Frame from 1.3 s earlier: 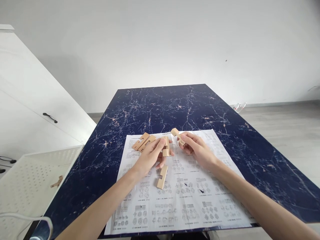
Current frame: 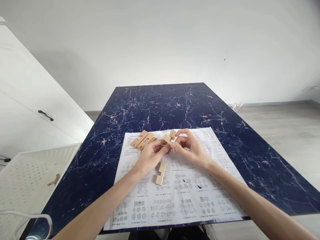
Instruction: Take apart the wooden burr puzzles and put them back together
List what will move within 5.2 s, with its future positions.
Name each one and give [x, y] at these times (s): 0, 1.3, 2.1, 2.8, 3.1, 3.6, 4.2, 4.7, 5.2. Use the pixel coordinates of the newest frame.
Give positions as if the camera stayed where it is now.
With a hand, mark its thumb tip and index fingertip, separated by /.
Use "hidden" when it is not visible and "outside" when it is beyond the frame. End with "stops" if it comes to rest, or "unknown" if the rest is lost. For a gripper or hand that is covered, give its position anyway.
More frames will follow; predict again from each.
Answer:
right hand: [172, 145]/[176, 138] [173, 145]/[172, 135] [172, 146]/[175, 136] [174, 143]/[173, 137] [175, 143]/[173, 139] [175, 142]/[173, 140] [175, 139]/[177, 146] stops

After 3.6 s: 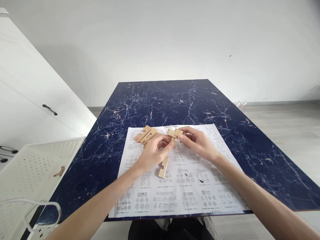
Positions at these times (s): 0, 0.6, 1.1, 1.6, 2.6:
notched light wooden puzzle bar: [173, 134] [172, 133] [172, 134] [172, 134] [161, 127]
notched light wooden puzzle bar: [178, 135] [177, 134] [177, 134] [177, 134] [162, 133]
left hand: [176, 144]/[176, 143] [176, 144]/[176, 143] [176, 144]/[176, 143] [177, 144]/[176, 143] [170, 136]/[162, 125]
right hand: [178, 136]/[176, 134] [178, 134]/[180, 141] [178, 134]/[179, 140] [178, 134]/[179, 141] [168, 161]/[169, 152]

